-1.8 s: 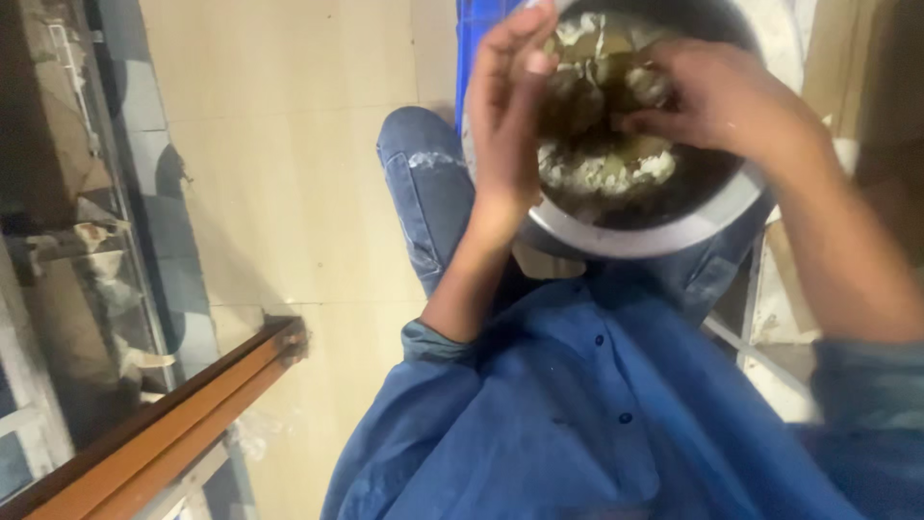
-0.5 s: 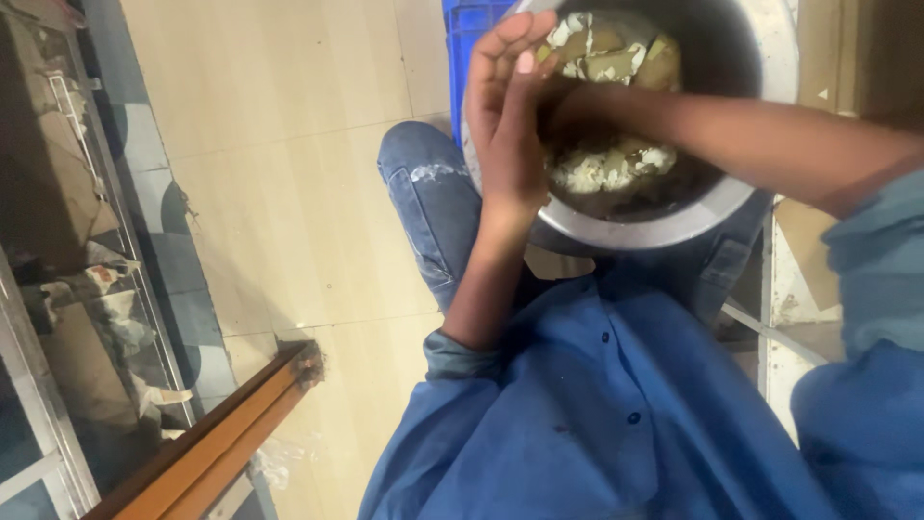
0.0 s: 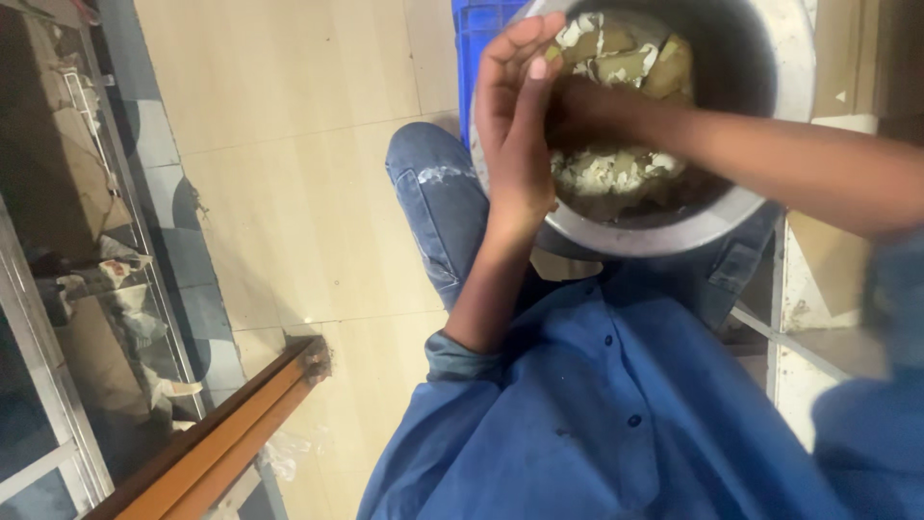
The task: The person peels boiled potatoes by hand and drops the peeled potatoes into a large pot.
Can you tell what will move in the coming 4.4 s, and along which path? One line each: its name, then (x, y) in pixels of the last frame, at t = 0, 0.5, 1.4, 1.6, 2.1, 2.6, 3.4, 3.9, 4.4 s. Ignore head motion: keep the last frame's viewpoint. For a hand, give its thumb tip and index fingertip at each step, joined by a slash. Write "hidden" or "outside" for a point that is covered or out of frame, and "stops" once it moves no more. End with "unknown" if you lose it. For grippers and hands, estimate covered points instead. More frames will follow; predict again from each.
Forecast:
large boiled potato: hidden (637, 43) (643, 32) (636, 32) (669, 46) (678, 43) (592, 57) stops
left hand: (537, 64)/(537, 35) (629, 74)/(606, 8) (604, 68)/(592, 22) (598, 71)/(592, 26) (635, 90)/(618, 11) (596, 66)/(597, 42) (581, 68)/(591, 34) (592, 78)/(589, 22) (593, 77)/(581, 17)
right hand: (538, 138)/(533, 141) (713, 6)/(667, 7) (685, 43)/(714, 9) outside (685, 47)/(685, 9) (698, 45)/(704, 23) (673, 47)/(685, 24) (664, 62)/(676, 80) (674, 61)/(676, 64)

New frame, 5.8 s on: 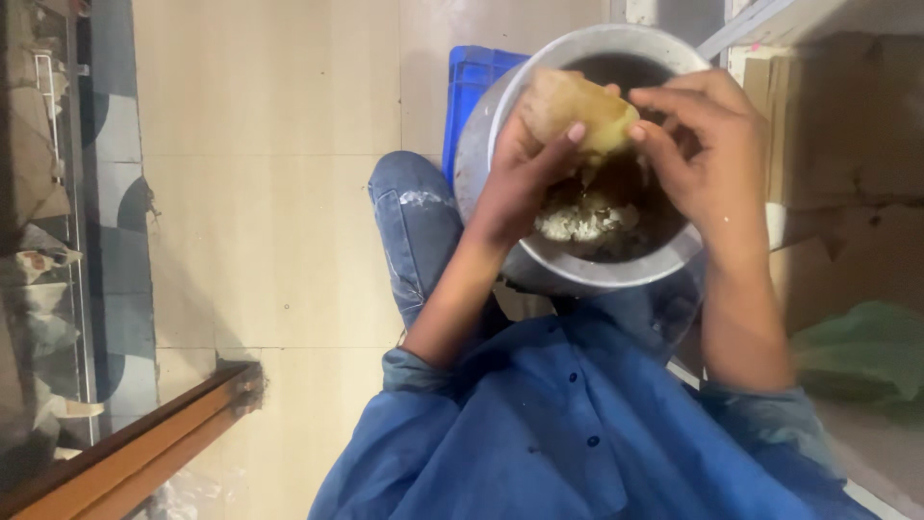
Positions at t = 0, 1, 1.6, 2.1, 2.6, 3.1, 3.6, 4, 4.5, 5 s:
large boiled potato: (580, 113) (596, 121) (581, 112) (564, 126) (580, 131) (609, 136) (598, 128) (622, 139) (609, 129) (606, 140)
left hand: (577, 128)/(579, 78) (614, 162)/(605, 92) (603, 143)/(577, 78) (601, 149)/(568, 87) (612, 156)/(601, 109) (616, 178)/(609, 101) (610, 149)/(596, 98) (632, 171)/(599, 80) (623, 164)/(582, 69) (623, 172)/(581, 76)
right hand: (632, 129)/(641, 96) (615, 87)/(619, 92) (626, 93)/(630, 96) (546, 95)/(550, 106) (616, 148)/(583, 103) (606, 95)/(602, 87) (667, 181)/(665, 176) (642, 125)/(649, 102) (625, 108)/(628, 106) (629, 109)/(632, 99)

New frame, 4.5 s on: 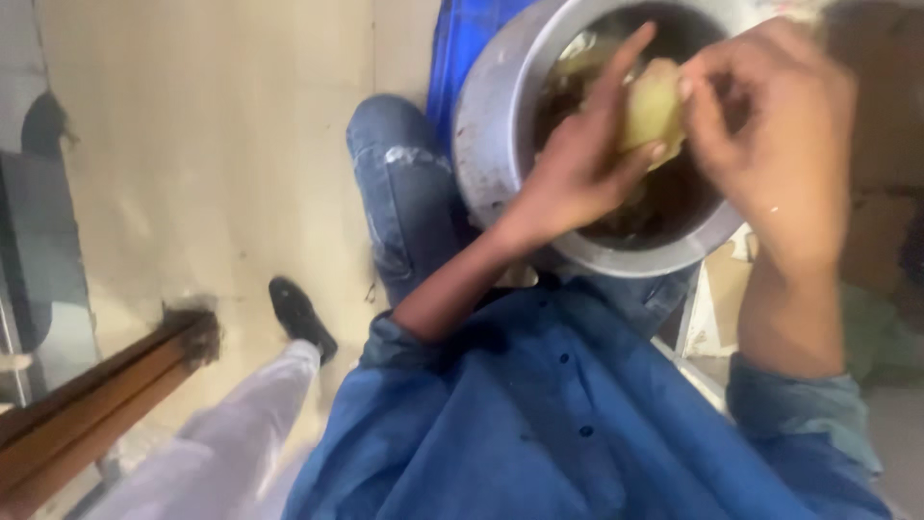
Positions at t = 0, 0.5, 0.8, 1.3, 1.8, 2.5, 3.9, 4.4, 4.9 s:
large boiled potato: (653, 111) (645, 123) (651, 132) (663, 159) (652, 185) (659, 179) (666, 143) (672, 143) (662, 143)
left hand: (656, 154)/(634, 29) (654, 163)/(631, 38) (660, 168)/(646, 49) (669, 192)/(671, 66) (661, 209)/(665, 85) (656, 213)/(672, 85) (629, 169)/(678, 75) (630, 164)/(686, 84) (617, 167)/(666, 66)
right hand: (681, 89)/(684, 87) (683, 91)/(689, 79) (718, 85)/(706, 80) (700, 132)/(711, 84) (678, 150)/(676, 136) (679, 147)/(677, 145) (687, 161)/(694, 130) (685, 155)/(699, 131) (700, 139)/(705, 137)

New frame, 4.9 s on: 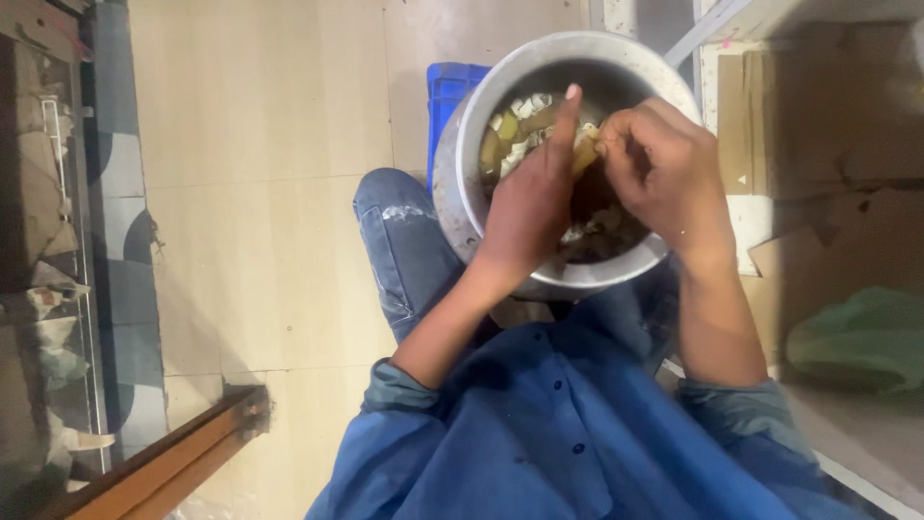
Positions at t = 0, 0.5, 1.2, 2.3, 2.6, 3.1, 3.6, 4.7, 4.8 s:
large boiled potato: (583, 150) (554, 141) (566, 136) (560, 139) (568, 147) (581, 139) (595, 154) (585, 182) (586, 184)
left hand: (561, 179)/(565, 91) (569, 154)/(532, 72) (574, 166)/(543, 75) (550, 175)/(532, 84) (568, 179)/(541, 88) (578, 146)/(570, 101) (572, 144)/(576, 124) (560, 168)/(566, 155) (561, 170)/(560, 164)
right hand: (609, 140)/(611, 137) (638, 157)/(648, 164) (588, 121)/(592, 110) (580, 130)/(584, 127) (599, 121)/(598, 110) (595, 182)/(610, 114) (594, 189)/(587, 149) (582, 211)/(582, 164) (583, 212)/(586, 166)

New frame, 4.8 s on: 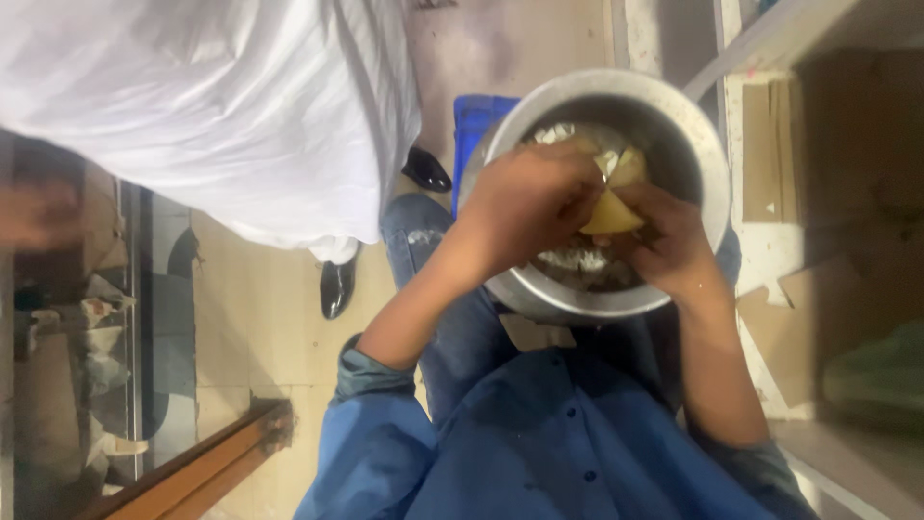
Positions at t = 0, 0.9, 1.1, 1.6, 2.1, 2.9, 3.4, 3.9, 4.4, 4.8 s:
large boiled potato: (609, 214) (609, 216) (616, 208) (640, 184) (638, 187) (626, 192) (623, 192) (635, 183) (651, 177) (629, 203)
left hand: (587, 199)/(586, 193) (584, 203)/(584, 193) (580, 196)/(591, 184) (558, 187)/(566, 200) (609, 181)/(607, 165) (597, 176)/(597, 173) (590, 173)/(587, 164) (596, 172)/(590, 171) (584, 196)/(597, 188) (617, 209)/(627, 173)
right hand: (605, 241)/(610, 196) (603, 245)/(606, 205) (616, 238)/(611, 199) (624, 208)/(635, 174) (623, 208)/(633, 176) (614, 215)/(622, 178) (612, 215)/(620, 177) (623, 206)/(631, 174) (637, 198)/(640, 168) (631, 223)/(630, 172)

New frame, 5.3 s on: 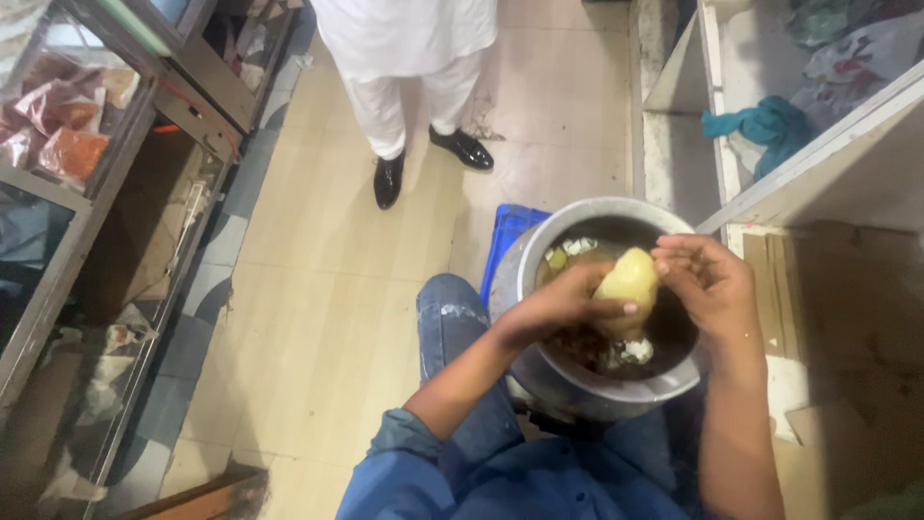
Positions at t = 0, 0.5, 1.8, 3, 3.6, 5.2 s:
large boiled potato: (627, 289) (616, 263) (602, 252) (587, 242) (585, 246) hidden
left hand: (634, 310)/(639, 289) (628, 289)/(630, 252) (612, 273)/(615, 240) (593, 253)/(600, 231) (598, 258)/(599, 228) unknown
right hand: (659, 263)/(662, 240) (646, 268)/(649, 266) (625, 271)/(629, 266) (623, 273)/(626, 264) (625, 264)/(625, 261) (668, 321)/(666, 300)

